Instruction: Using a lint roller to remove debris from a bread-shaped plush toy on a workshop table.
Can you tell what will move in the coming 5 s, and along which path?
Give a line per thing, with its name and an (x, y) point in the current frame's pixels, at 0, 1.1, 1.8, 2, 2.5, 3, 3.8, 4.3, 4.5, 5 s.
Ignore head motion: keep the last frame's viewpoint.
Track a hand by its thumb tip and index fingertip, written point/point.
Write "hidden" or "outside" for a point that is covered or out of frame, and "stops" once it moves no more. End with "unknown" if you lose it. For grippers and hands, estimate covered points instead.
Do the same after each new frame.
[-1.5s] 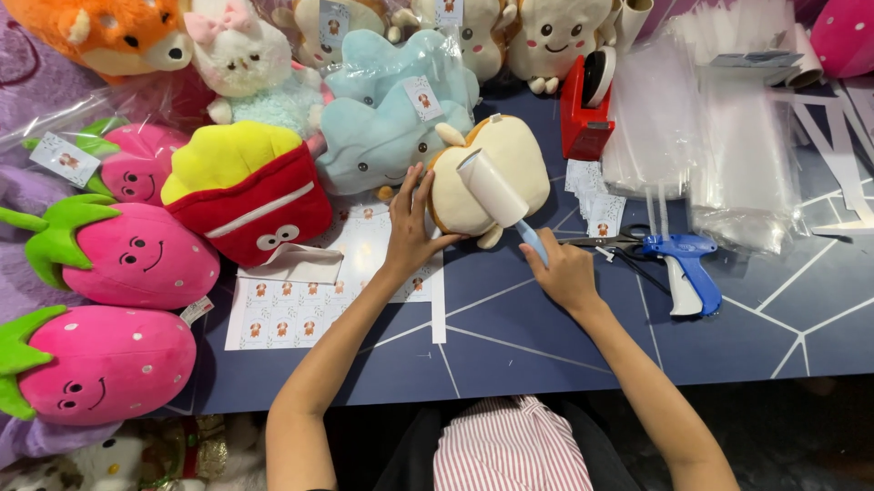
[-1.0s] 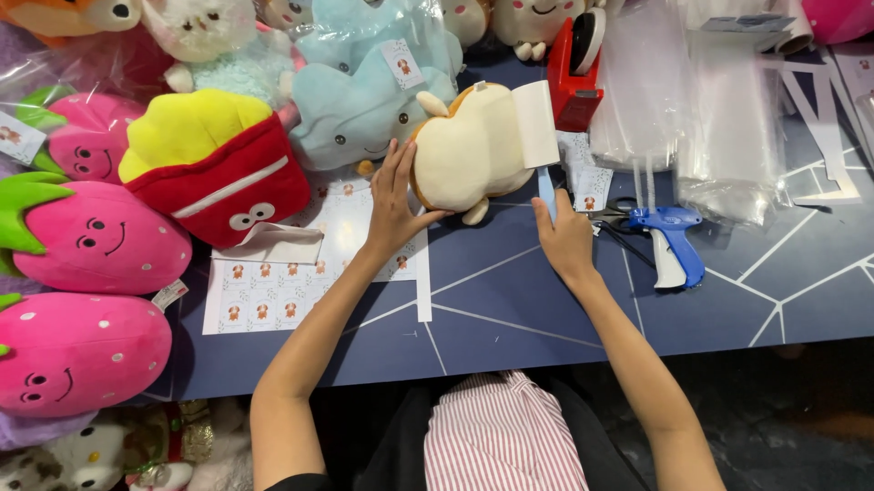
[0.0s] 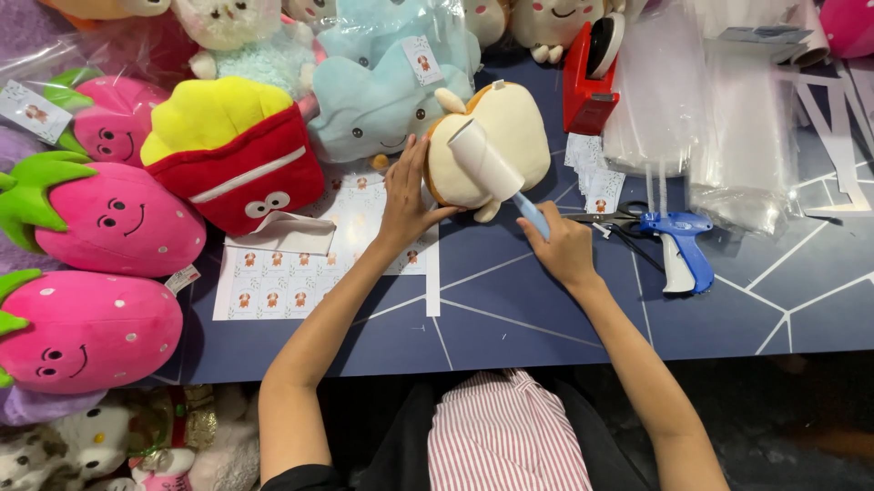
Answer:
white lint roller with blue handle: (493, 169) (557, 134) (535, 134) (487, 155) (518, 137) (561, 125) (529, 157) (574, 137) (505, 170) (565, 139)
left hand: (467, 209)/(427, 139) (467, 208)/(426, 139) (466, 209)/(425, 142) (465, 209)/(422, 141) (464, 207)/(424, 141) (465, 207)/(428, 141) (464, 196)/(426, 135) (467, 190)/(418, 133) (469, 193)/(419, 133) (472, 196)/(417, 133)
right hand: (519, 221)/(537, 220) (559, 200)/(569, 210) (548, 199)/(562, 202) (523, 207)/(538, 204) (540, 198)/(560, 195) (567, 192)/(580, 198) (535, 221)/(554, 213) (571, 203)/(576, 211) (524, 230)/(542, 224) (561, 201)/(570, 212)

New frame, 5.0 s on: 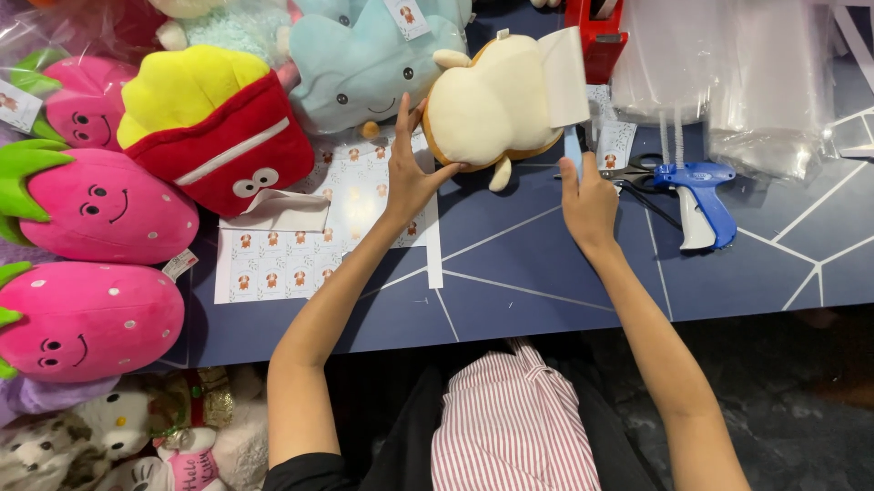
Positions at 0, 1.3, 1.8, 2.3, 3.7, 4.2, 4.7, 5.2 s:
white lint roller with blue handle: (565, 91) (569, 98) (526, 120) (548, 110) (539, 109) (538, 111) (580, 94) (532, 115)
left hand: (467, 161)/(402, 95) (469, 175)/(462, 121) (456, 146)/(476, 123) (451, 144)/(464, 117) (467, 163)/(444, 99) (470, 164)/(445, 101) (470, 164)/(436, 95) (471, 166)/(435, 94)
right hand: (564, 161)/(574, 173) (567, 169)/(584, 174) (542, 182)/(554, 189) (558, 180)/(570, 188) (554, 172)/(563, 181) (552, 171)/(563, 180) (580, 160)/(586, 167) (551, 176)/(563, 181)

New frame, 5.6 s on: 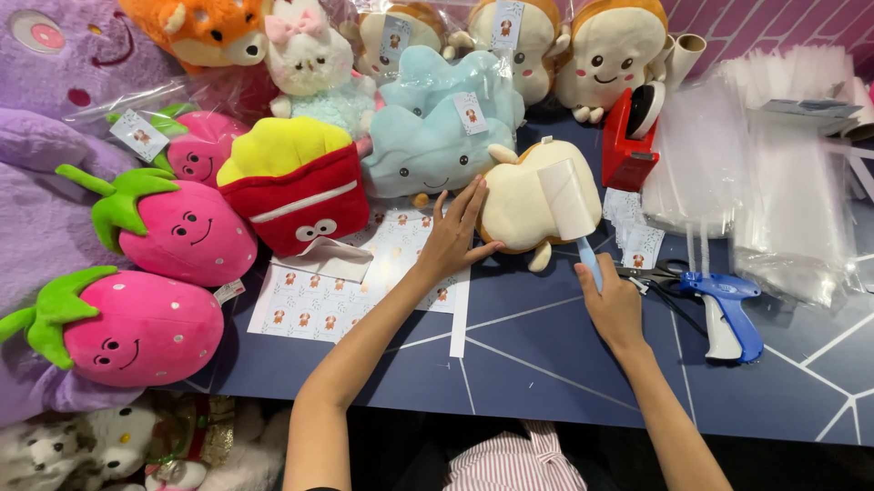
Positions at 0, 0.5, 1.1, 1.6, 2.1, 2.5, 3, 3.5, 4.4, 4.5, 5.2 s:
white lint roller with blue handle: (569, 210) (601, 200) (609, 200) (599, 202) (561, 213) (593, 204) (588, 205) (579, 204) (579, 201) (581, 201) (553, 212)
left hand: (508, 247)/(486, 182) (509, 246)/(485, 182) (509, 246)/(485, 182) (510, 247)/(487, 183) (509, 246)/(485, 183) (509, 247)/(486, 184) (511, 246)/(487, 184) (525, 260)/(496, 170) (502, 245)/(479, 176) stops
right hand: (581, 265)/(592, 272) (599, 258)/(608, 278) (606, 256)/(612, 276) (598, 258)/(609, 274) (575, 269)/(592, 277) (593, 264)/(604, 277) (590, 262)/(603, 276) (588, 260)/(602, 263) (579, 251)/(595, 254) (576, 252)/(592, 255) (557, 260)/(577, 261)

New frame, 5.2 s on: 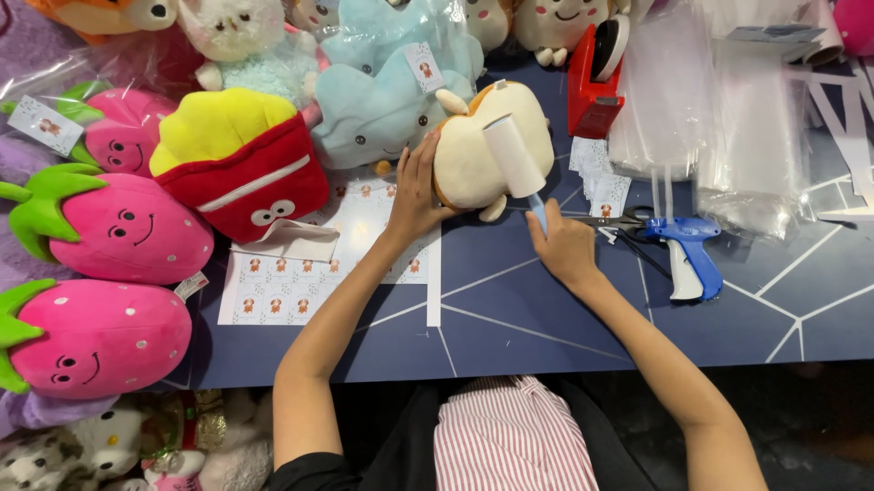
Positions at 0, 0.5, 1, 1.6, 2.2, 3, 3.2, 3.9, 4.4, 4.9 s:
white lint roller with blue handle: (519, 166) (543, 142) (540, 143) (543, 145) (543, 145) (535, 149) (507, 168) (533, 149) (524, 152) (507, 164)
right hand: (526, 216)/(547, 215) (544, 196)/(564, 198) (542, 196)/(559, 197) (544, 198)/(559, 199) (546, 198)/(560, 202) (538, 203)/(554, 205) (522, 213)/(541, 209) (537, 200)/(555, 200) (532, 203)/(551, 197) (522, 212)/(540, 206)

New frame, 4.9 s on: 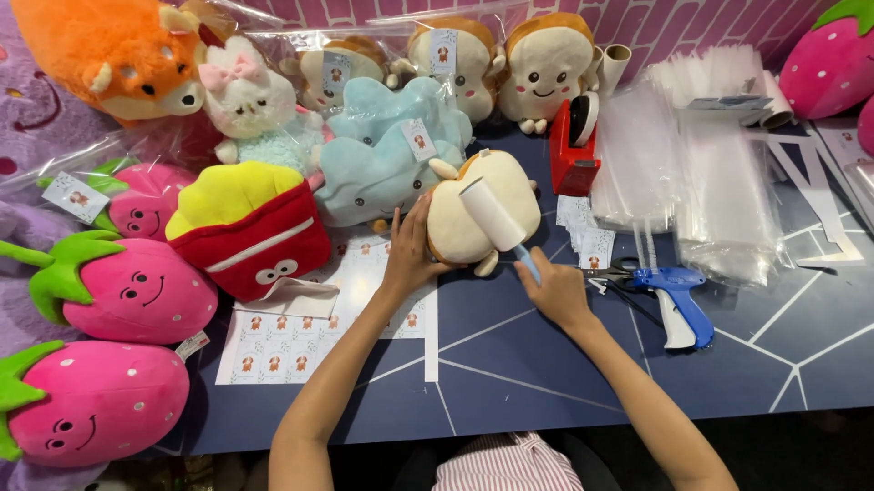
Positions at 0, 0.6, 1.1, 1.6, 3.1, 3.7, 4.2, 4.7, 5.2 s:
white lint roller with blue handle: (498, 222) (492, 226) (482, 238) (522, 210) (470, 248) (490, 234) (530, 205) (533, 200) (490, 229)
right hand: (515, 267)/(532, 261) (512, 270)/(528, 264) (503, 277)/(520, 270) (527, 260)/(544, 264) (497, 285)/(516, 283) (508, 274)/(528, 276) (534, 253)/(551, 259) (540, 245)/(560, 257) (507, 272)/(529, 274)

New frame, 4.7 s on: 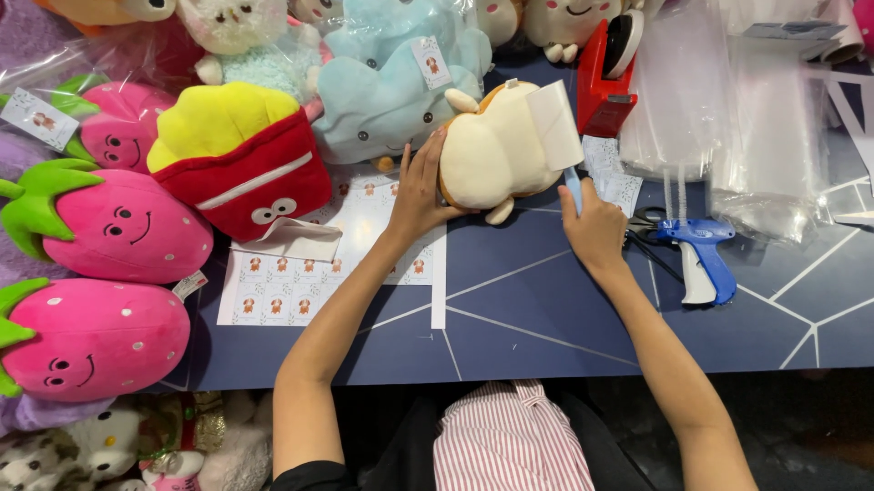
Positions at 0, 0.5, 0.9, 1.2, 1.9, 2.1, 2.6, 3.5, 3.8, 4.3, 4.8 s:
white lint roller with blue handle: (557, 138) (507, 170) (570, 142) (521, 163) (560, 144) (587, 136) (587, 133) (523, 160) (587, 134) (555, 139) (507, 170)
left hand: (481, 211)/(447, 134) (482, 211)/(446, 133) (483, 211)/(446, 136) (478, 205)/(447, 136) (463, 187)/(444, 139) (469, 188)/(440, 138) (475, 192)/(442, 136) (474, 201)/(448, 138) (472, 193)/(447, 139) (476, 197)/(444, 135) (488, 217)/(435, 129)
right hand: (561, 190)/(580, 204) (522, 218)/(545, 220) (565, 197)/(578, 204) (529, 215)/(553, 211) (555, 199)/(577, 204) (573, 195)/(586, 192) (583, 188)/(598, 199) (532, 213)/(553, 209) (582, 188)/(592, 201) (554, 193)/(575, 200) (529, 221)/(543, 220)

